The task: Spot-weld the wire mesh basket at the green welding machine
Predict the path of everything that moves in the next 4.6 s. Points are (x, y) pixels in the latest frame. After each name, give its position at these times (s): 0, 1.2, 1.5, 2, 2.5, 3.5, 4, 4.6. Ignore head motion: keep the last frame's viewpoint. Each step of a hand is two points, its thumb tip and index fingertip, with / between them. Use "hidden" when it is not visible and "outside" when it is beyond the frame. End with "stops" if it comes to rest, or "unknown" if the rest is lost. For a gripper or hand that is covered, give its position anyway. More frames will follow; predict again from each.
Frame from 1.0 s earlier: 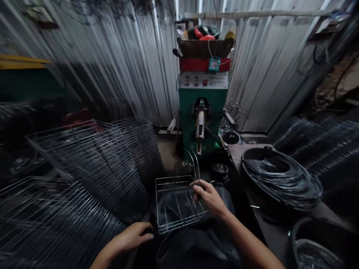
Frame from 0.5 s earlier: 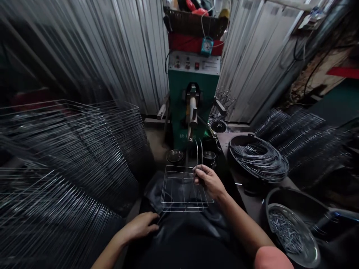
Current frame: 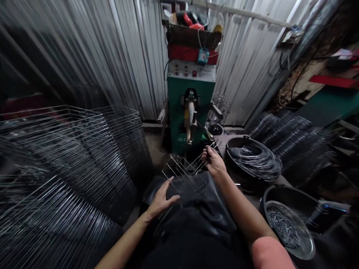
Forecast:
wire mesh basket with arched handle: (185, 179) (188, 158) (189, 152) (190, 150) (190, 150) (190, 152) stops
left hand: (178, 195)/(174, 179) (186, 152)/(183, 154) (187, 147)/(183, 149) stops
right hand: (206, 146)/(208, 147) (198, 143)/(201, 143) (198, 139)/(202, 139) stops

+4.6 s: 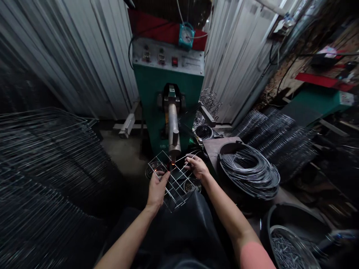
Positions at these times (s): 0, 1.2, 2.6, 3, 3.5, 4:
wire mesh basket with arched handle: (172, 180) (167, 175) (167, 173) (168, 173) (167, 172) (151, 222)
left hand: (169, 171)/(164, 173) (164, 173)/(160, 176) (162, 166)/(157, 170) (162, 165)/(157, 169) (162, 165)/(157, 169) (122, 217)/(119, 217)
right hand: (186, 158)/(188, 156) (184, 154)/(183, 152) (180, 151)/(181, 149) (179, 150)/(181, 148) (179, 151)/(181, 148) (212, 186)/(212, 173)

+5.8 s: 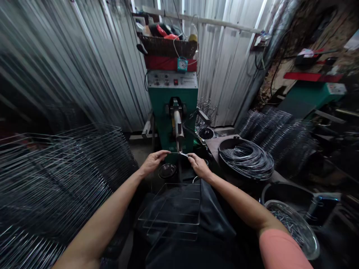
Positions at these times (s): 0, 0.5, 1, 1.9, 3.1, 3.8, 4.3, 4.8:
wire mesh basket with arched handle: (171, 213) (178, 227) (197, 216) (183, 208) (183, 205) (182, 206) (181, 209) (187, 206)
left hand: (167, 154)/(170, 153) (172, 163)/(174, 161) (172, 166)/(176, 162) (175, 154)/(176, 156) (175, 153)/(175, 156) (174, 153)/(175, 155) (171, 155)/(172, 157) (171, 155)/(173, 158)
right hand: (188, 157)/(186, 157) (186, 162)/(183, 160) (189, 167)/(182, 160) (189, 155)/(185, 153) (188, 154)/(184, 153) (189, 154)/(187, 154) (193, 155)/(192, 159) (193, 154)/(193, 159)

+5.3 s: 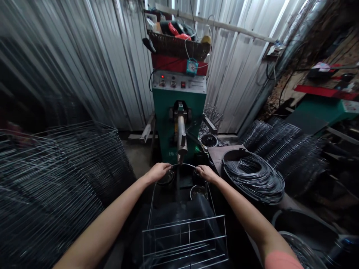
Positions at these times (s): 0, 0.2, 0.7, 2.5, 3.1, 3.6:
wire mesh basket with arched handle: (184, 238) (181, 237) (182, 240) (173, 239) (163, 252) (143, 251)
left hand: (171, 167)/(173, 169) (171, 167)/(172, 169) (171, 167)/(173, 169) outside/(144, 261) outside/(120, 257) (126, 254)/(129, 250)
right hand: (196, 167)/(196, 173) (196, 167)/(196, 174) (195, 168)/(196, 174) (205, 258)/(202, 245) outside outside

